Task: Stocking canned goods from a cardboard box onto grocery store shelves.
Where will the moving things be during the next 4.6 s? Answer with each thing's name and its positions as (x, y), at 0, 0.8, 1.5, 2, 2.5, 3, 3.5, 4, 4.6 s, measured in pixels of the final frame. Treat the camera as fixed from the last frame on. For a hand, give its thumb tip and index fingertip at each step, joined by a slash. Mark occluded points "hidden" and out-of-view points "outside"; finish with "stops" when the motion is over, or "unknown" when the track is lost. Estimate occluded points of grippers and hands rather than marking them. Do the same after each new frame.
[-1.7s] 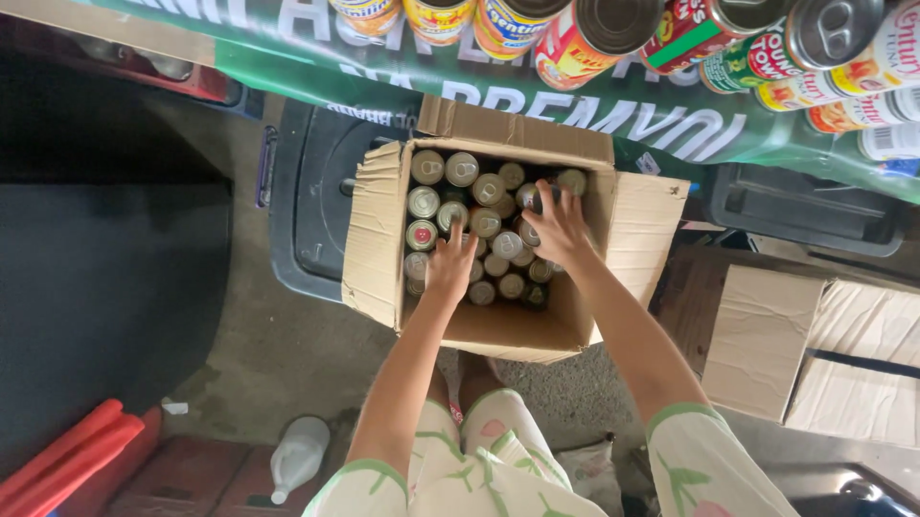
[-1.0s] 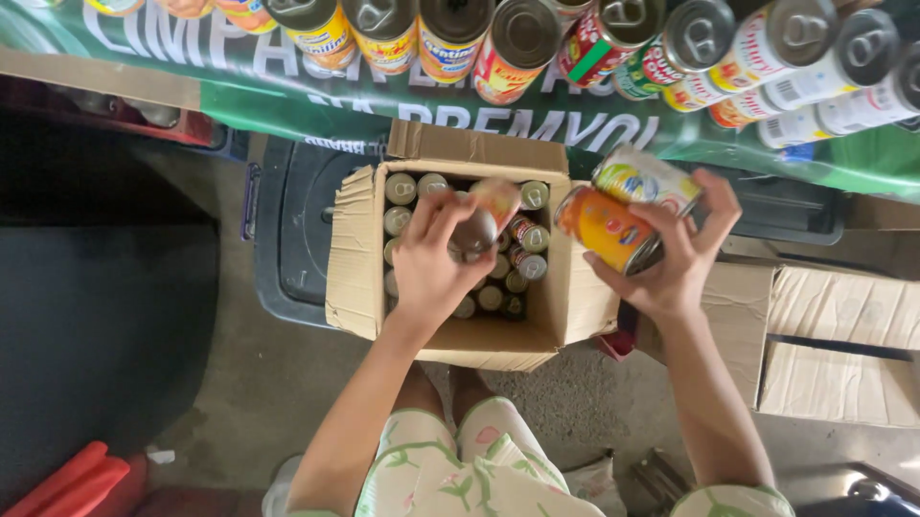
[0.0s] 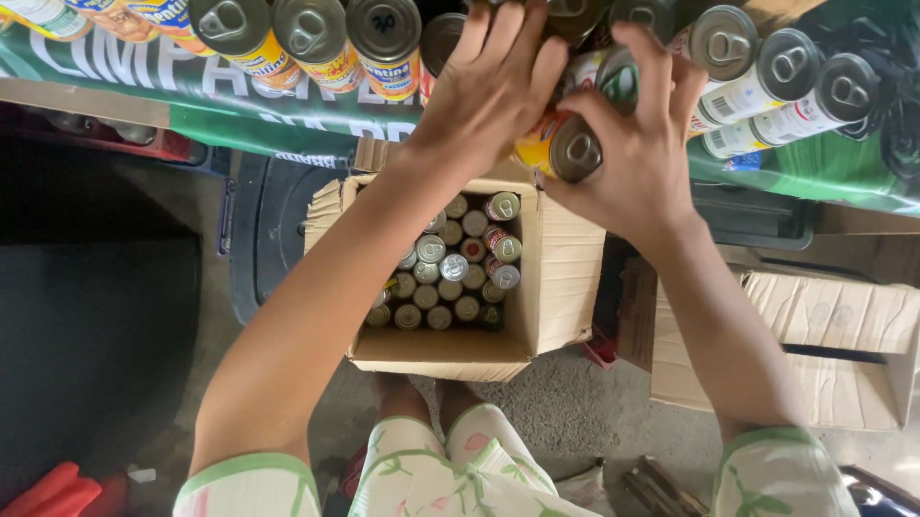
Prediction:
orange can and white-green can pair: (582, 118) (501, 69) (420, 21) stops
pair of green-and-red cans: (503, 260) (503, 260) (499, 242) (472, 254) outside outside outside hidden hidden
yellow can with silver lid: hidden hidden hidden hidden hidden (403, 308) outside hidden hidden
left hand: (526, 79)/(540, 42) (420, 271)/(428, 242) (373, 294)/(373, 291) (381, 313)/(385, 294) (388, 335)/(392, 305) (403, 313)/(391, 298) outside outside (392, 243)/(395, 213)

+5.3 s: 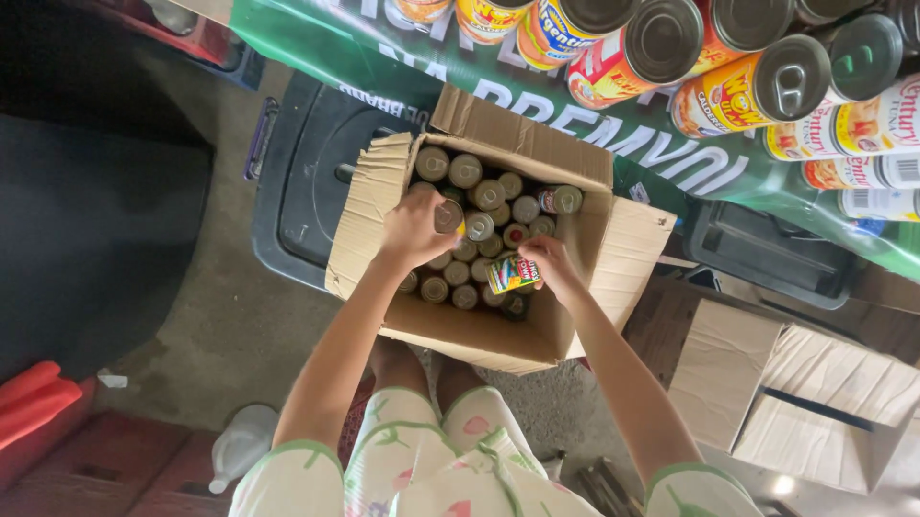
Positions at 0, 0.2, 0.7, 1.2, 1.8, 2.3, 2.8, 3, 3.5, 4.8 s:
yellow-orange labeled can: (450, 220) (458, 234) (431, 270) (508, 57) hidden hidden hidden hidden hidden hidden
yellow can and striped green can pair: (513, 273) (493, 263) (486, 248) (778, 98) hidden hidden hidden hidden hidden hidden
can with red-spotted lid: (434, 283) (434, 283) (434, 283) (434, 283) (434, 283) (434, 283) (434, 283) (434, 283) (406, 244) (397, 286)
small yellow pull-tab can: hidden hidden hidden hidden hidden hidden hidden hidden (480, 195) (500, 200)
left hand: (457, 236)/(438, 206) (450, 233)/(431, 217) (433, 276)/(416, 263) (528, 115)/(445, 70) outside outside (477, 249)/(484, 235) (435, 270)/(434, 239) (418, 246)/(419, 229) (432, 303)/(416, 287)
right hand: (520, 249)/(517, 247) (488, 257)/(494, 230) (487, 257)/(490, 218) (763, 166)/(871, 98) (797, 2)/outside (773, 41)/(793, 7) (554, 283)/(545, 281) (505, 294)/(495, 294) (458, 341)/(449, 336) (478, 188)/(491, 164)

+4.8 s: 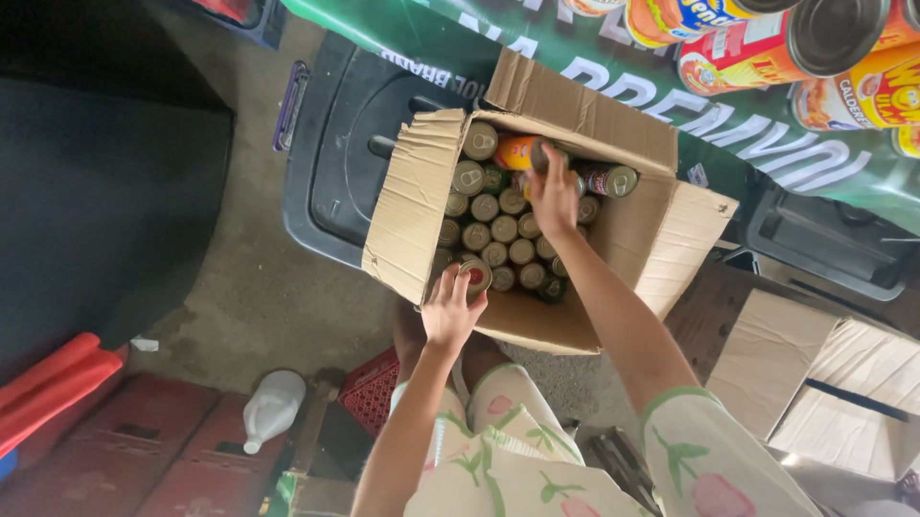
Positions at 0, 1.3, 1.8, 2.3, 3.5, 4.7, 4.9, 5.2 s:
bright orange can: (523, 154) (556, 183) stops
can with red-spotted lid: (471, 276) (508, 284) (494, 285) (489, 278) (481, 278) stops
small yellow pull-tab can: (553, 184) (609, 245) stops
light green pull-tab can: hidden hidden (575, 256) (565, 221) stops
red sardine can: hidden hidden hidden (536, 240) (551, 252) (511, 228) stops
right hand: (529, 171)/(544, 145) (561, 247)/(551, 227) (579, 272)/(584, 232) (533, 253)/(529, 240) (574, 254)/(577, 248) (551, 255)/(577, 247) (562, 264)/(566, 265) (553, 266)/(570, 263)

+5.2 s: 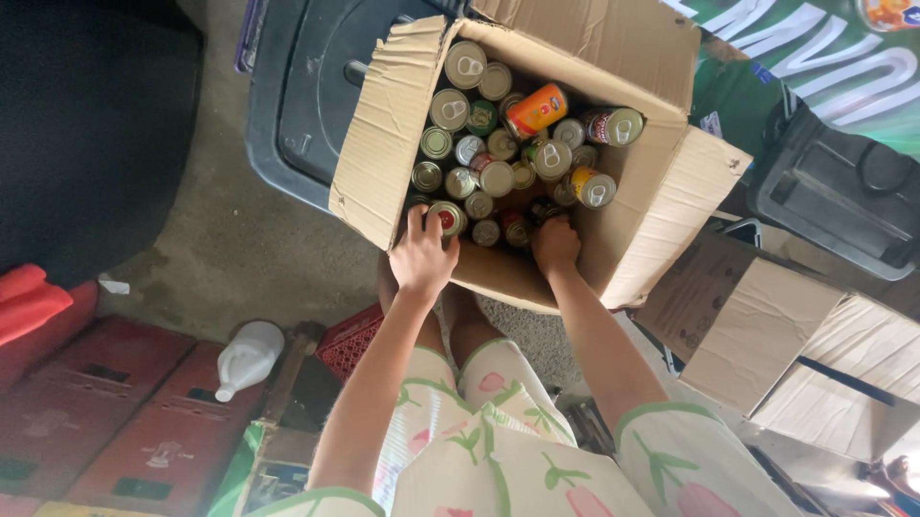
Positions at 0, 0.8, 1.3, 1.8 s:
can with red-spotted lid: (444, 220) (454, 199) (463, 166) hidden
red sardine can: (493, 177) (493, 177) (492, 190) (486, 221)
green sardine can: (545, 213) (552, 229) (536, 270) (596, 325)
left hand: (453, 235)/(435, 222) (463, 214)/(440, 195) (507, 205)/(483, 176) (499, 242)/(475, 203)
right hand: (537, 227)/(555, 226) (537, 241)/(566, 235) (533, 290)/(567, 280) (609, 350)/(633, 323)

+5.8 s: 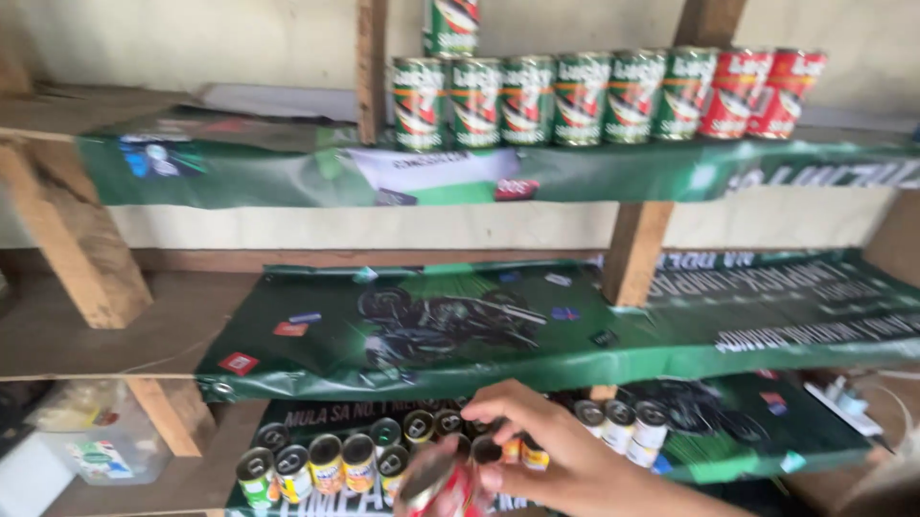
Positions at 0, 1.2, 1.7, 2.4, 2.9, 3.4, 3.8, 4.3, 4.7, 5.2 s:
red sardine can: (438, 484) (864, 81) (825, 90) hidden hidden hidden hidden hidden hidden hidden
right hand: (484, 466)/(470, 412) (851, 90)/(867, 73) (809, 93)/(838, 75) (755, 328)/(818, 277) outside/(597, 495) outside outside outside outside outside

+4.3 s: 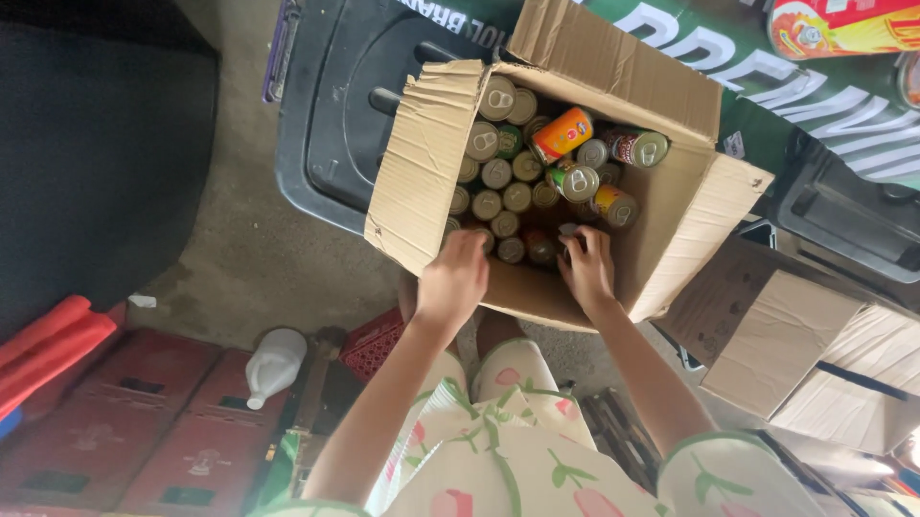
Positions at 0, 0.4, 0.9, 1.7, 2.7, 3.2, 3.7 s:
green sardine can: hidden hidden (474, 230) (427, 310) (400, 336) (536, 364) (854, 346)
green sardine can: hidden hidden (504, 260) (504, 260) (478, 254) outside outside
green can with orange markings: hidden hidden (513, 222) (505, 228) (582, 254) hidden hidden
left hand: (469, 248)/(472, 238) (469, 202)/(465, 193) (471, 220)/(476, 224) (401, 295)/(416, 263) (376, 317)/(418, 280) (525, 350)/(558, 304) (916, 267)/outside
right hand: (561, 256)/(562, 238) (553, 257)/(562, 230) (528, 247)/(534, 217) (513, 250)/(510, 205) (483, 261)/(481, 219) (714, 326)/(635, 296) (896, 338)/(827, 272)

